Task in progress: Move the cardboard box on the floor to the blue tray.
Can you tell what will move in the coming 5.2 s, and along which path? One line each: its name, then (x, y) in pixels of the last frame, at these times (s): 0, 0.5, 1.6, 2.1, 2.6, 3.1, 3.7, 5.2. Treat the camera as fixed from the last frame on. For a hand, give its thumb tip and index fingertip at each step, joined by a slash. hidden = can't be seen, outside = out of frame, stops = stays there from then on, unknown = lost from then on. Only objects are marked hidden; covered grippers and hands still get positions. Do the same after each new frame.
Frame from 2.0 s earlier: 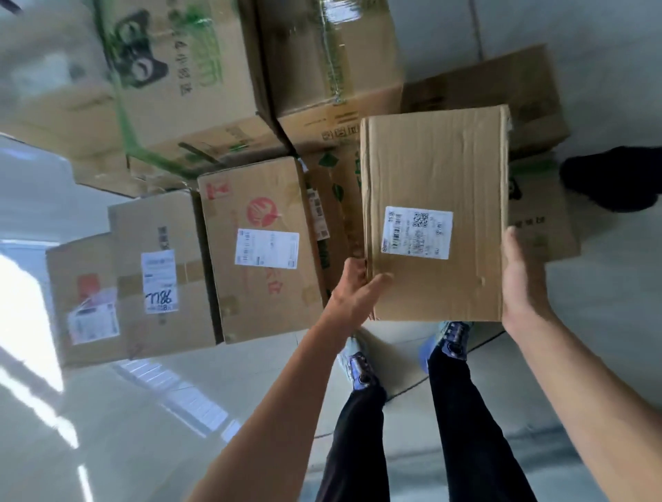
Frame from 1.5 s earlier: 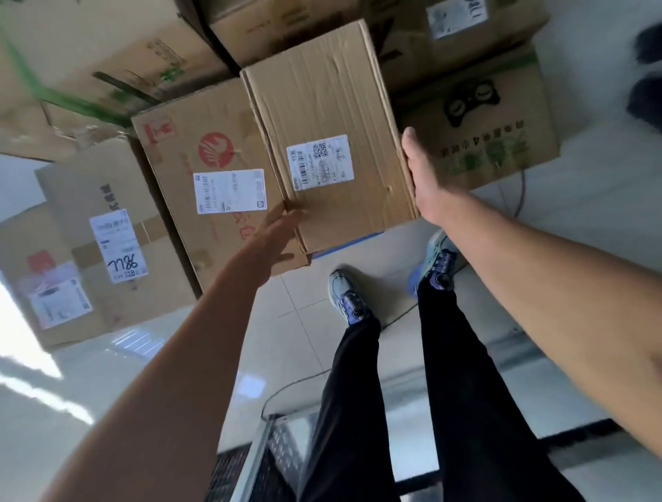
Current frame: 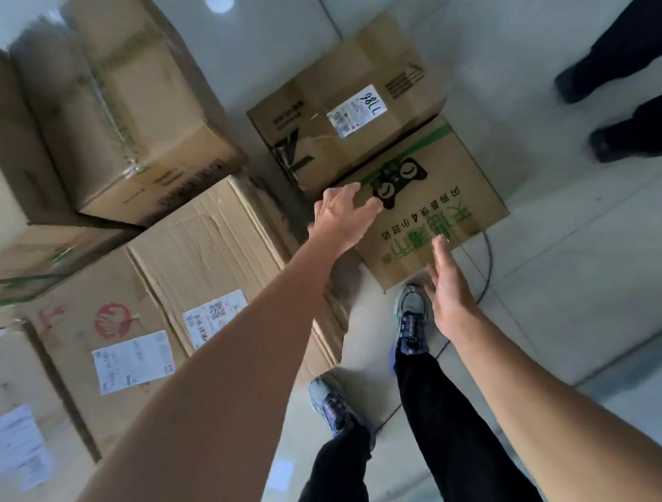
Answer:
cardboard box with cat logo and green stripe: (422, 205) (425, 197) (496, 188) (483, 31) hidden outside outside outside
left hand: (376, 200)/(357, 183) (376, 187)/(349, 173) (413, 166)/(389, 163) (161, 104)/(140, 56) unknown
right hand: (437, 236)/(431, 238) (444, 227)/(439, 232) (568, 225)/(558, 237) unknown

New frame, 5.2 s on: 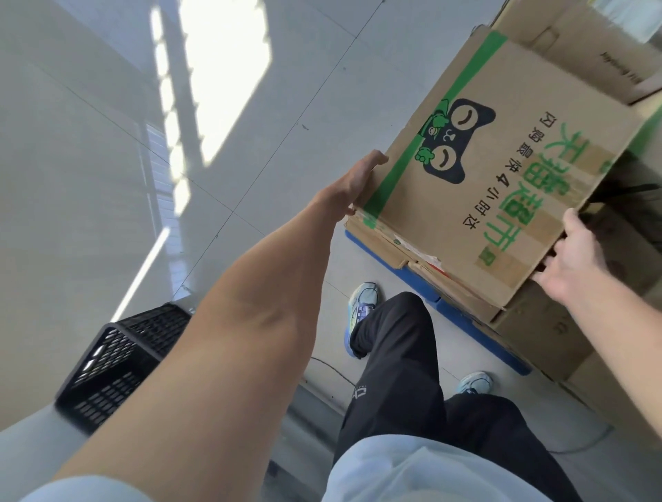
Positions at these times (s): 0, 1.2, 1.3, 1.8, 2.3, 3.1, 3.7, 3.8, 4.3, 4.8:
cardboard box with cat logo and green stripe: (496, 166) (476, 177) (459, 172) stops
left hand: (383, 157)/(391, 180) (450, 151)/(423, 154) (501, 158)/(488, 165) outside outside outside outside outside outside outside
right hand: (566, 208)/(550, 217) (634, 228)/(616, 228) outside/(650, 235) outside outside outside outside outside outside outside

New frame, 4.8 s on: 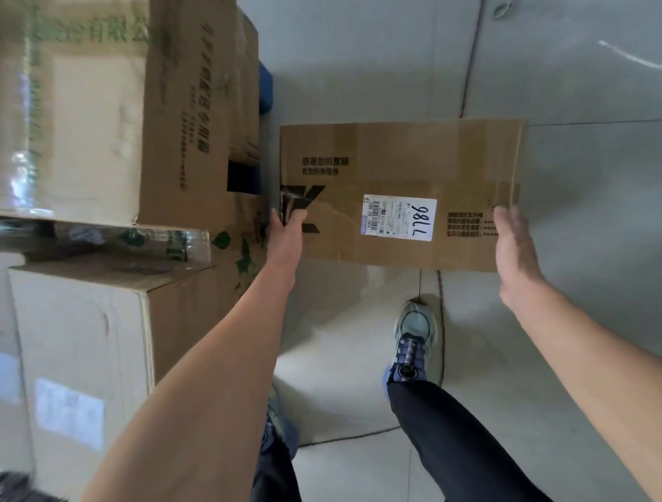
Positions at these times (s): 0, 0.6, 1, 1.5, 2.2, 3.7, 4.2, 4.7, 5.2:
long cardboard box with 7786 label: (399, 195) (416, 211) (485, 222) hidden outside outside outside outside outside
left hand: (303, 209)/(272, 209) (310, 215)/(302, 226) (282, 211)/(269, 206) unknown
right hand: (503, 206)/(515, 204) (543, 219)/(561, 219) outside unknown

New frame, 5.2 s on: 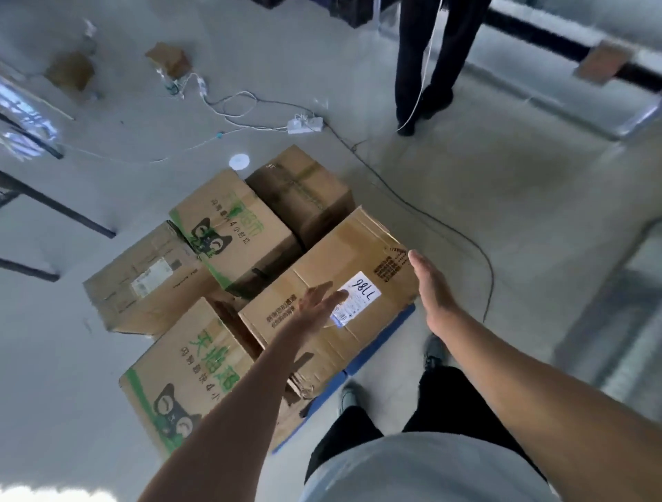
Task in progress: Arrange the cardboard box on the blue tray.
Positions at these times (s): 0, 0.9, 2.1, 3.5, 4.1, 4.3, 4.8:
left hand: (348, 294)/(334, 286) (252, 451)/(258, 407) (241, 434)/(255, 406) (285, 395)/(305, 368) (302, 374)/(312, 348) (307, 369)/(317, 342) (360, 315)/(367, 290)
right hand: (410, 251)/(408, 249) (330, 445)/(342, 430) (277, 435)/(284, 420) (311, 412)/(309, 399) (329, 395)/(337, 379) (336, 394)/(340, 378) (387, 342)/(380, 335)

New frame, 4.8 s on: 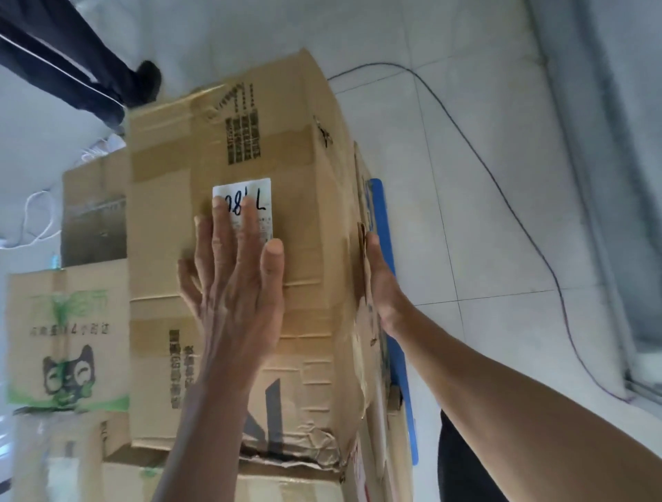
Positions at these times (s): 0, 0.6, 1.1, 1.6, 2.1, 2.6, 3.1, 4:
left hand: (265, 243)/(241, 196) (268, 245)/(245, 209) (255, 190)/(222, 167) (247, 69)/(209, 80) outside (238, 87)/(250, 129) (233, 69)/(264, 134) (132, 169)/(141, 185)
right hand: (372, 235)/(364, 239) (369, 193)/(363, 203) (362, 159)/(343, 164) (330, 49)/(332, 87) (286, 75)/(286, 113) (303, 115)/(318, 137) (265, 117)/(284, 152) (129, 144)/(157, 179)

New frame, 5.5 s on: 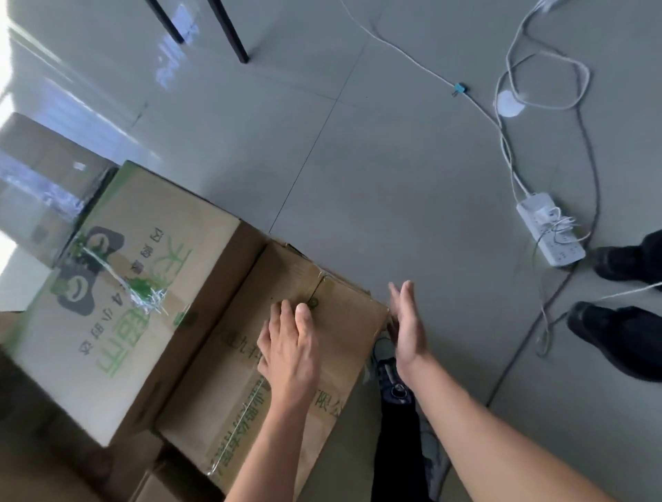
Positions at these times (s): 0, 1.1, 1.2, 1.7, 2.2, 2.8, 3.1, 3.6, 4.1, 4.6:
brown cardboard box with green-lettered tape: (271, 373) (271, 373) (283, 354) (283, 354) (281, 353) (290, 349) stops
left hand: (297, 305)/(284, 296) (262, 287)/(251, 290) (252, 309)/(240, 314) (206, 419)/(196, 420) (207, 412)/(197, 419) (204, 388)/(186, 399) (150, 272)/(123, 274) (172, 247)/(151, 263) (151, 221)/(134, 253) (33, 185)/(17, 210)
right hand: (404, 283)/(386, 282) (315, 255)/(318, 278) (311, 258)/(311, 288) (310, 257)/(307, 291) (314, 259)/(309, 293) (310, 245)/(306, 276) (277, 210)/(284, 231) (243, 213)/(255, 232) (230, 199)/(242, 219) (136, 150)/(165, 186)

